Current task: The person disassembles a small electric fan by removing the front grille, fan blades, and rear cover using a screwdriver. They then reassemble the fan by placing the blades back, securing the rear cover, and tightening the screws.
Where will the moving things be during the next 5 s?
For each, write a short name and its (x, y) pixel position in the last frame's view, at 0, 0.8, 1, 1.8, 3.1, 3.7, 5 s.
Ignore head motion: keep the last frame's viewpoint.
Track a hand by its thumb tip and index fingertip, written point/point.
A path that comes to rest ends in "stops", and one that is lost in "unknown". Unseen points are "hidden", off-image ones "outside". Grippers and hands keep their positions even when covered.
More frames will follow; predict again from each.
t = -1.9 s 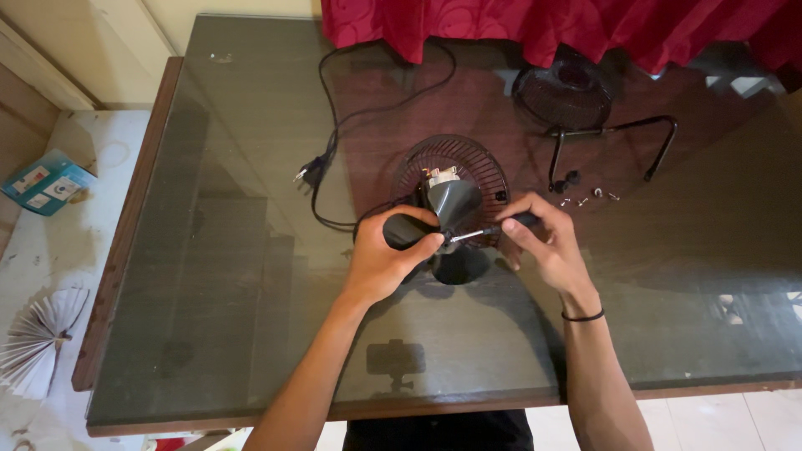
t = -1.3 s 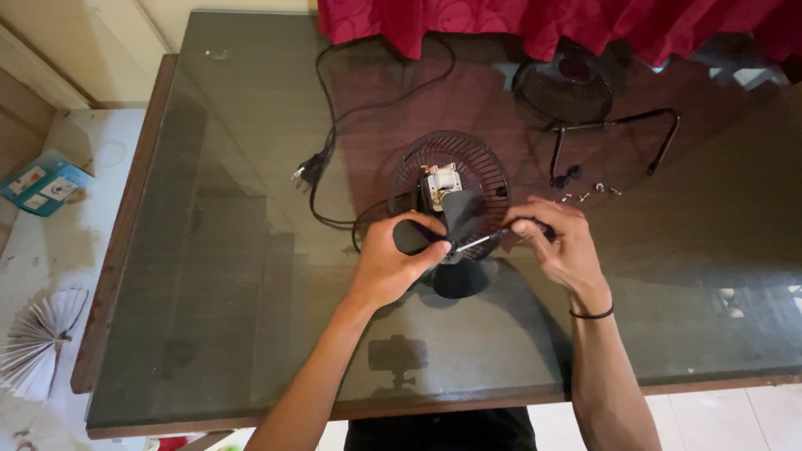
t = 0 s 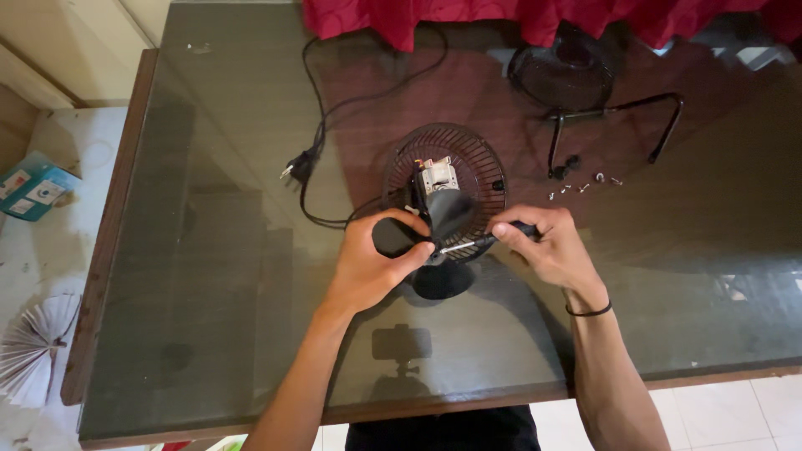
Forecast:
black three-blade fan propeller: (434, 249) (433, 249) (436, 253) (442, 257) (434, 215) (513, 191) (559, 166)
black-handled screwdriver: (491, 238) (490, 239) (492, 249) (493, 250) hidden hidden (520, 225)
left hand: (430, 250)/(424, 235) (430, 248)/(422, 235) (430, 256)/(424, 245) (436, 261)/(432, 247) (414, 217)/(408, 213) (432, 223)/(422, 218) (461, 205)/(456, 196)
right hand: (495, 229)/(494, 231) (488, 242)/(491, 225) (491, 244)/(494, 234) (488, 241)/(494, 254) (501, 234)/(499, 186) (549, 190)/(535, 162) (614, 166)/(584, 151)

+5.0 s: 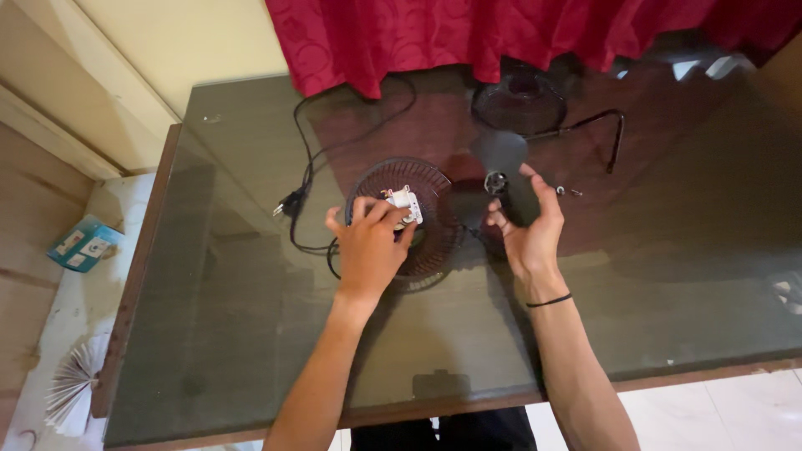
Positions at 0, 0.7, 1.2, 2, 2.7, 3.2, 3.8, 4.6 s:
black three-blade fan propeller: (496, 184) (461, 184) (456, 197) (429, 215) (429, 216) (423, 217) (425, 226) (428, 228)
fan motor with black rear grille: (401, 215) (402, 213) (400, 210) (361, 211) (366, 217) stops
left hand: (411, 225)/(405, 217) (366, 201)/(336, 191) (374, 223)/(369, 212) (383, 251)/(331, 218) (390, 258)/(341, 226) (387, 256)/(344, 225) (385, 259)/(347, 227) (387, 270)/(346, 229)
right hand: (541, 180)/(519, 169) (504, 203)/(484, 175) (458, 208)/(455, 192) (437, 232)/(441, 214) (431, 234)/(440, 216) (422, 240)/(433, 210) (422, 243)/(435, 218) (431, 242)/(437, 227)

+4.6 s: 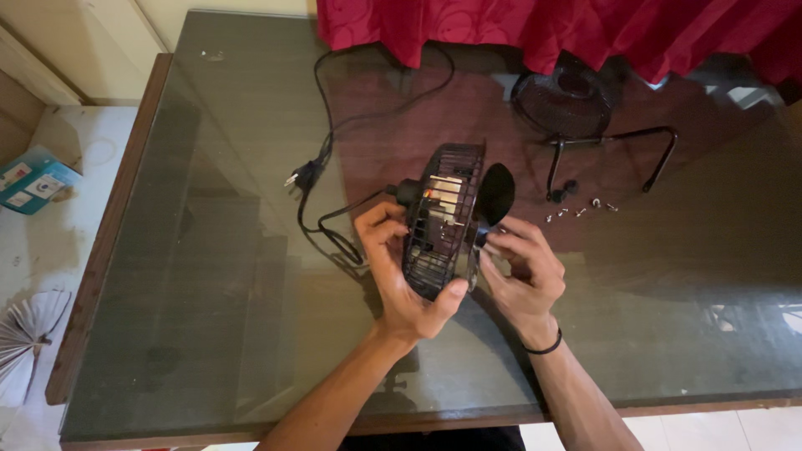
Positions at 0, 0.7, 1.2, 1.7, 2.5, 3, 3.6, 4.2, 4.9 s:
black three-blade fan propeller: (482, 232) (483, 236) (486, 237) (484, 237) (487, 239) (468, 228) (466, 222) (462, 238) (457, 231)
fan motor with black rear grille: (444, 218) (463, 224) (465, 222) (467, 225) (470, 226) (454, 216) (460, 211) (460, 220) (443, 203)
left hand: (460, 285)/(405, 226) (502, 298)/(429, 233) (502, 293)/(436, 221) (487, 294)/(440, 223) (490, 296)/(447, 224) (469, 267)/(429, 203) (458, 263)/(439, 192) (454, 274)/(460, 217) (446, 257)/(442, 201)
right hand: (481, 247)/(496, 233) (491, 247)/(509, 229) (485, 241)/(506, 232) (484, 243)/(501, 228) (491, 244)/(502, 226) (471, 232)/(479, 213) (466, 229)/(474, 211) (462, 242)/(466, 225) (521, 258)/(526, 240)

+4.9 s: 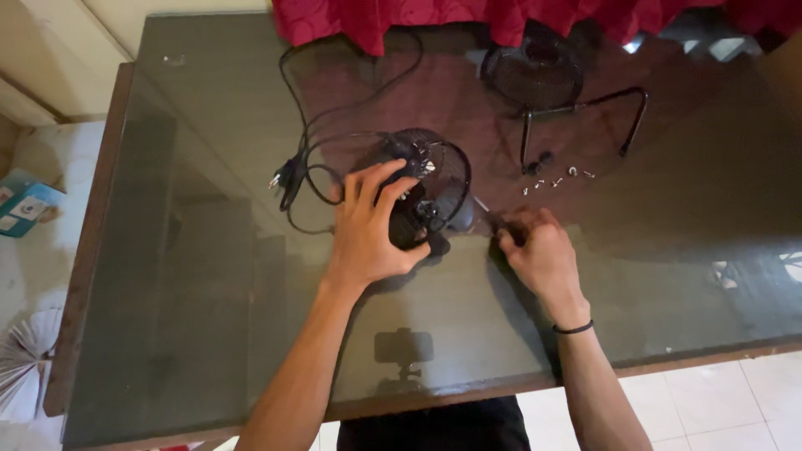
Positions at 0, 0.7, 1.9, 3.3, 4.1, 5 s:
black-handled screwdriver: (501, 224) (496, 227) (474, 232) stops
fan motor with black rear grille: (414, 185) (382, 173) (375, 170) stops
left hand: (424, 239)/(411, 183) (421, 225)/(410, 177) (430, 218)/(430, 210) (424, 225)/(433, 211) stops
right hand: (504, 234)/(507, 215) (497, 236)/(499, 222) (480, 241)/(480, 225) (473, 233)/(473, 225) (478, 234)/(476, 215) (470, 235)/(481, 217)

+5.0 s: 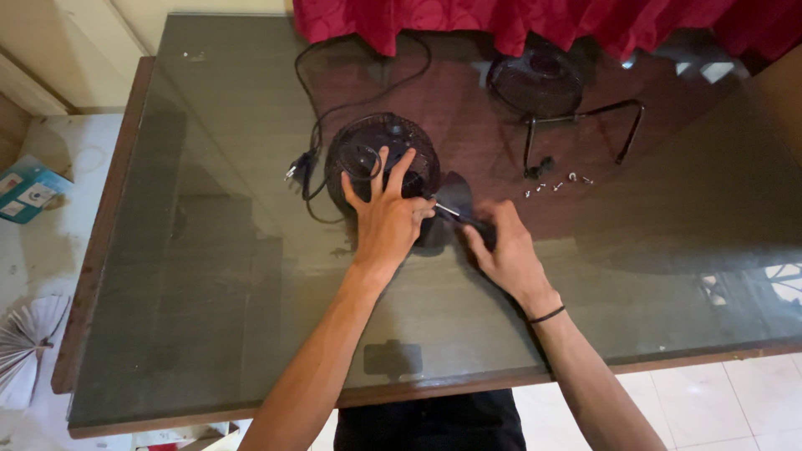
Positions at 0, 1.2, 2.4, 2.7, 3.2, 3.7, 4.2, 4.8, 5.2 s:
black-handled screwdriver: (470, 222) (459, 219) (457, 220) (488, 212) (495, 212) (500, 217) (501, 217) (512, 202) (512, 202)
fan motor with black rear grille: (382, 165) (380, 164) (380, 166) (383, 163) (382, 164) (383, 167) (388, 165) (393, 150) (398, 155)
left hand: (425, 215)/(434, 207) (428, 216)/(431, 205) (431, 214)/(430, 202) (425, 186)/(397, 150) (424, 192)/(378, 142) (407, 175)/(376, 154) (408, 210)/(398, 135) (389, 189)/(365, 128) (401, 200)/(373, 135)
right hand: (470, 229)/(481, 212) (472, 223)/(470, 212) (475, 229)/(468, 224) (499, 219)/(503, 204) (499, 221)/(499, 205) (491, 226)/(500, 205) (493, 224)/(500, 208) (473, 217)/(487, 206) (468, 200)/(475, 202)

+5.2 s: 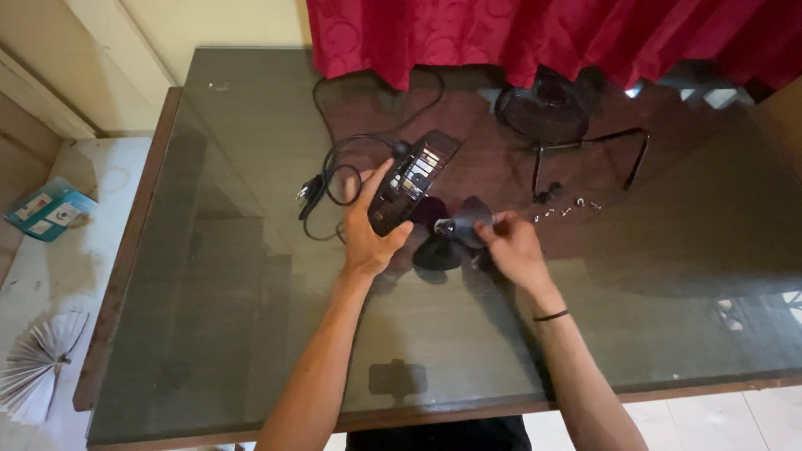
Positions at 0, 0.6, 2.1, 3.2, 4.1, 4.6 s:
black three-blade fan propeller: (445, 228) (443, 216) (463, 209) (461, 210) stops
fan motor with black rear grille: (412, 183) (422, 187) (435, 194) (440, 197) (445, 198) (446, 203)
left hand: (415, 226)/(389, 164) (428, 233)/(397, 166) (438, 239)/(407, 170) (441, 244)/(413, 175) (446, 250)/(423, 176) (443, 250)/(423, 178)
right hand: (480, 225)/(487, 227) (481, 241)/(466, 205) (451, 228)/(464, 201) (446, 226)/(462, 211) (447, 225)/(466, 205) (444, 226)/(464, 201)

